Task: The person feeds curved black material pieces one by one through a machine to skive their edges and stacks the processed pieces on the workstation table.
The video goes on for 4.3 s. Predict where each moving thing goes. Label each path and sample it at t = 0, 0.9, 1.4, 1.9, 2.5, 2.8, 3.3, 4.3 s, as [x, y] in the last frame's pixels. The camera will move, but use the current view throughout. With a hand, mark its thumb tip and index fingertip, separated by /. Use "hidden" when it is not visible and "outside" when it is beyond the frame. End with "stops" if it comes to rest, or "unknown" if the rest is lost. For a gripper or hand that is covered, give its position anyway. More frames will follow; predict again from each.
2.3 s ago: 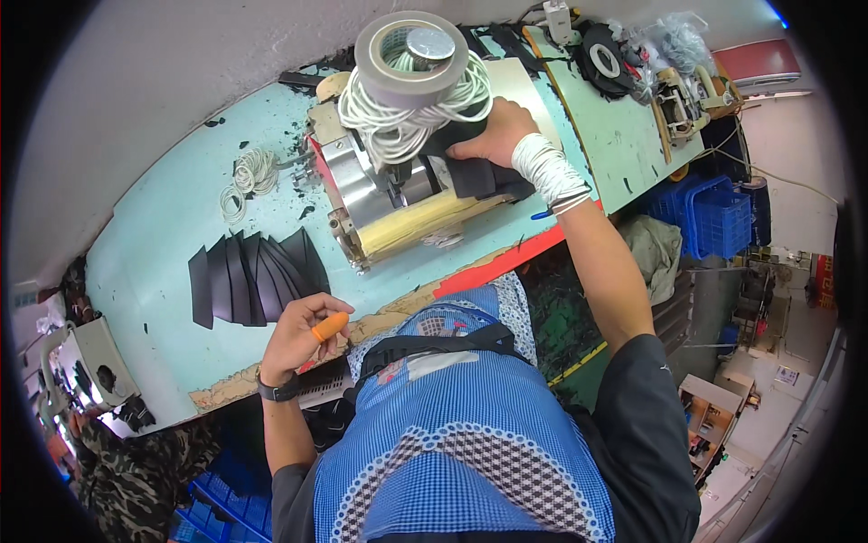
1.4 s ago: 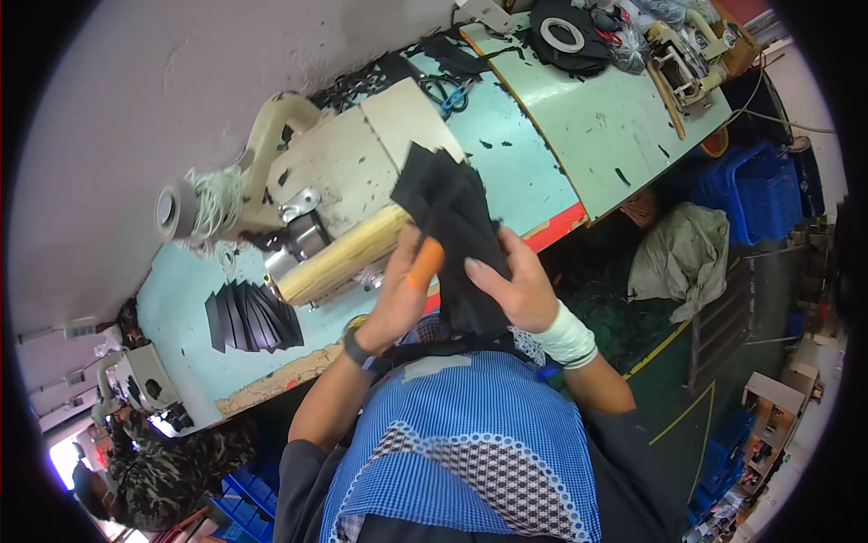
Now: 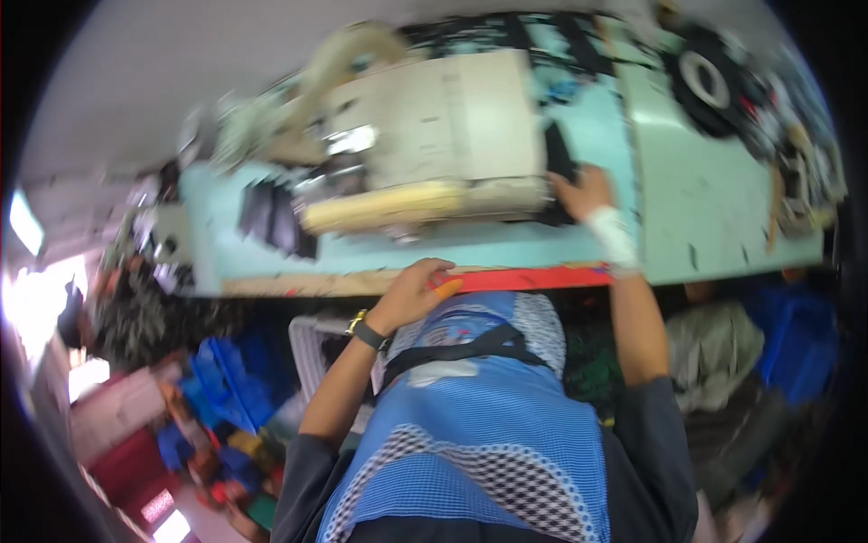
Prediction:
stack of curved black pieces: [277, 217] [287, 209] [285, 235] [213, 262] [211, 282] [263, 283] [306, 248] [284, 226]
left hand: [456, 285]/[449, 264] [285, 207]/[275, 193] [267, 230]/[276, 223] [203, 259]/[215, 203] [217, 278]/[228, 248] [250, 287]/[270, 241] [302, 242]/[305, 231] [311, 202]/[318, 210]
right hand: [556, 175]/[589, 171] [295, 221]/[338, 201] [281, 242]/[295, 228] [239, 261]/[241, 251] [219, 290]/[234, 269] [274, 299]/[292, 269] [383, 287]/[405, 275] [368, 187]/[376, 157]

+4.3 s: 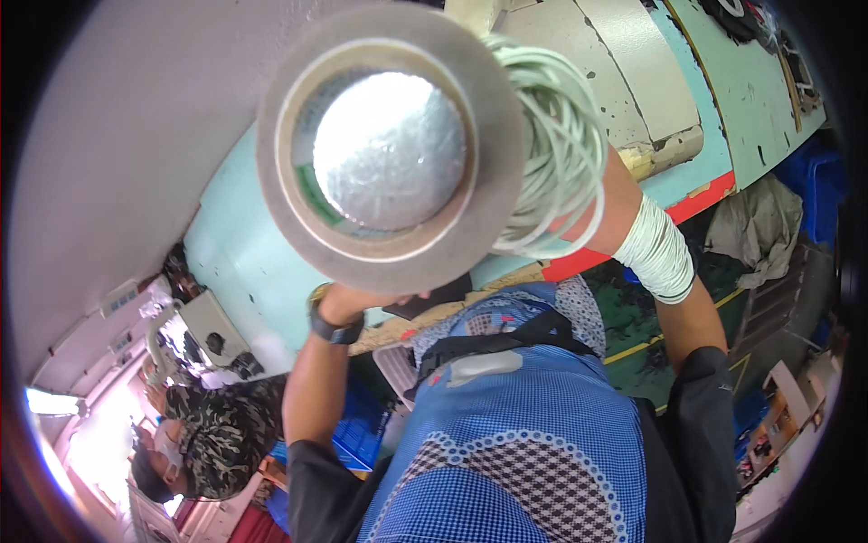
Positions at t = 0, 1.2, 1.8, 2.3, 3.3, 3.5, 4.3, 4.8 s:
curved black piece: hidden [425, 274] [722, 144] [640, 129] [640, 129] [640, 129] hidden hidden
curved black piece: hidden hidden hidden [443, 314] [559, 147] [556, 139] [614, 93] [628, 95]
left hand: [419, 237]/[428, 242] [425, 241]/[428, 249] [425, 275]/[419, 274] [430, 314]/[436, 308] [425, 237]/[419, 265] [391, 255]/[391, 271] [404, 297]/[396, 284] [408, 239]/[415, 244]
right hand: [524, 189]/[524, 147] [551, 206]/[552, 192] [680, 210]/[686, 181] [530, 155]/[548, 154] [568, 218]/[571, 192] [582, 188]/[579, 154] [609, 137]/[640, 75] [566, 194]/[555, 157]

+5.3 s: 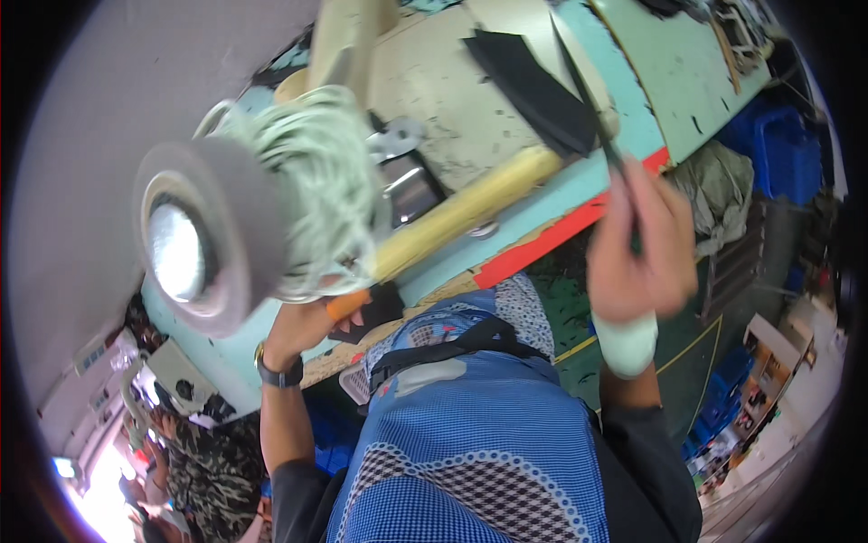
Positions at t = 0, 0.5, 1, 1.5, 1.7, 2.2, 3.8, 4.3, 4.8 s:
curved black piece: [591, 111] [546, 105] [546, 105] hidden hidden hidden hidden hidden hidden
curved black piece: hidden [371, 322] [377, 276] [537, 96] [544, 112] [544, 112] hidden hidden hidden
curved black piece: hidden hidden hidden hidden hidden [411, 354] [544, 113] stops
left hand: [364, 292]/[363, 300] [360, 329]/[361, 323] [354, 244]/[352, 257] [367, 312]/[348, 298] [353, 317]/[346, 311] [392, 356]/[399, 341] [359, 317]/[355, 309] [355, 273]/[365, 273] [365, 258]/[364, 225]
right hand: [581, 182]/[585, 156] [424, 151]/[417, 140] [439, 202]/[429, 161] [537, 167]/[542, 151] [501, 241]/[510, 234] [463, 232]/[473, 225] [450, 183]/[464, 183] [439, 188]/[434, 171] [435, 215]/[425, 169]

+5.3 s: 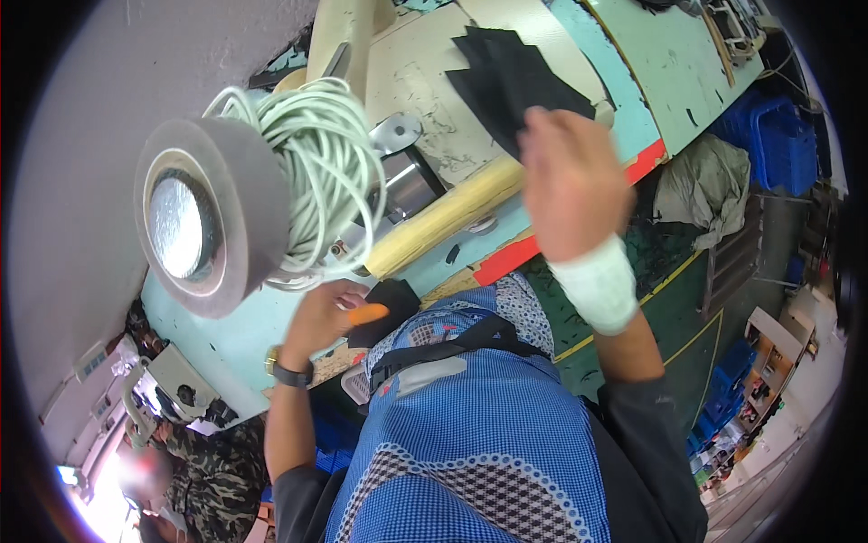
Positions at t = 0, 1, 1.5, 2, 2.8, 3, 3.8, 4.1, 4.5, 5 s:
curved black piece: [499, 102] [529, 87] hidden hidden hidden hidden hidden hidden hidden hidden
curved black piece: hidden [375, 276] [525, 83] [535, 92] hidden hidden hidden hidden hidden hidden
curved black piece: hidden hidden hidden [382, 285] [533, 92] [524, 90] [529, 92] hidden hidden hidden
curved black piece: hidden hidden hidden hidden hidden hidden [411, 245] [521, 76] [536, 94] [536, 94]
curved black piece: hidden hidden hidden hidden hidden hidden hidden hidden [400, 314] [356, 292]
left hand: [376, 310]/[363, 298] [362, 241]/[359, 257] [375, 317]/[356, 302] [360, 289]/[369, 299] [361, 311]/[343, 299] [355, 323]/[349, 317] [374, 237]/[374, 253] [368, 310]/[353, 300] [389, 312]/[394, 308] [351, 262]/[358, 246]
right hand: [535, 165]/[548, 129] [447, 187]/[437, 162] [521, 162]/[531, 148] [442, 243]/[447, 227] [530, 157]/[546, 130] [529, 133]/[559, 79] [465, 196]/[461, 170] [542, 160]/[547, 149] [420, 282]/[419, 266] [431, 204]/[427, 169]

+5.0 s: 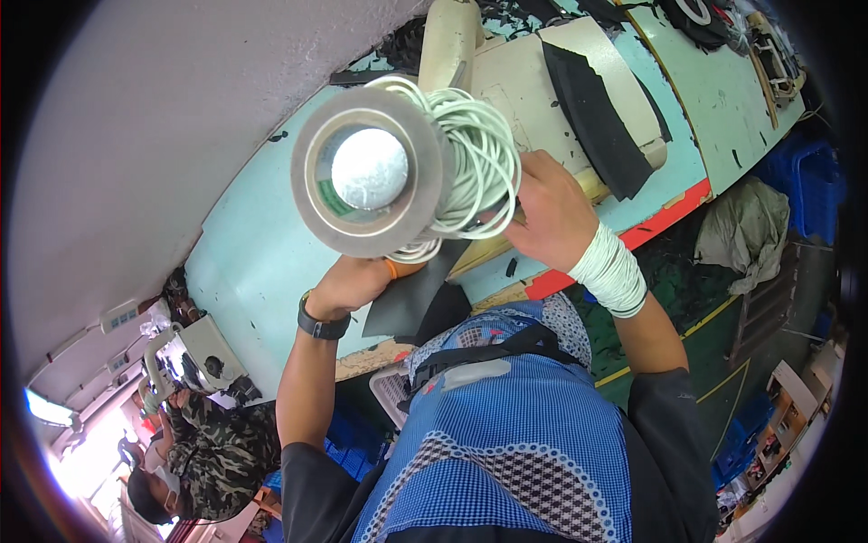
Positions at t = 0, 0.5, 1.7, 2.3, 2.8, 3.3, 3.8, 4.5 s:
curved black piece: [415, 288] [477, 245] [598, 126] [598, 126] [598, 126] hidden hidden hidden
curved black piece: hidden hidden [431, 285] [421, 283] [494, 227] [605, 124] [605, 124] hidden
curved black piece: hidden hidden hidden hidden hidden hidden [431, 288] [584, 102]
left hand: [414, 260]/[420, 247] [442, 230]/[438, 261] [423, 275]/[424, 280] [410, 270]/[406, 282] [442, 234]/[431, 257] [409, 311]/[402, 303] [430, 282]/[433, 294] [427, 309]/[407, 297]
right hand: [496, 214]/[495, 182] [510, 215]/[512, 193] [501, 207]/[508, 200] [474, 165]/[449, 137] [526, 223]/[530, 199] [514, 171]/[520, 160] [528, 242]/[518, 230] [589, 177]/[590, 161]

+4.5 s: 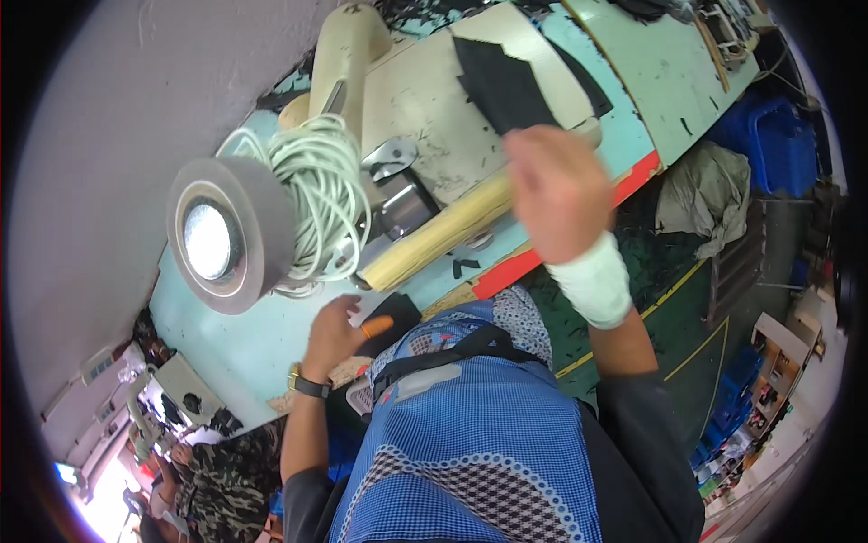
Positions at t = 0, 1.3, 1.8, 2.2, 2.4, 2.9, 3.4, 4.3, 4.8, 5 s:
curved black piece: [509, 95] [525, 116] hidden hidden hidden hidden hidden hidden hidden hidden
curved black piece: hidden [431, 228] [511, 99] [529, 117] [529, 117] [529, 117] hidden hidden hidden hidden
curved black piece: hidden hidden hidden [395, 333] [378, 313] [368, 288] [518, 97] stops
curved black piece: hidden hidden hidden hidden hidden hidden hidden hidden [427, 295] [409, 257]
left hand: [381, 320]/[360, 310] [370, 241]/[371, 263] [371, 328]/[362, 321] [372, 337]/[378, 329] [360, 317]/[364, 314] [356, 268]/[360, 282] [399, 307]/[395, 326] [410, 332]/[408, 317] [398, 300]/[397, 296] [372, 251]/[373, 262]
right hand: [519, 173]/[517, 156] [464, 233]/[464, 212] [509, 148]/[537, 88] [432, 247]/[430, 227] [420, 241]/[419, 227] [431, 221]/[433, 195] [550, 149]/[558, 136] [545, 185]/[544, 171] [467, 275]/[474, 259] [440, 234]/[445, 222]

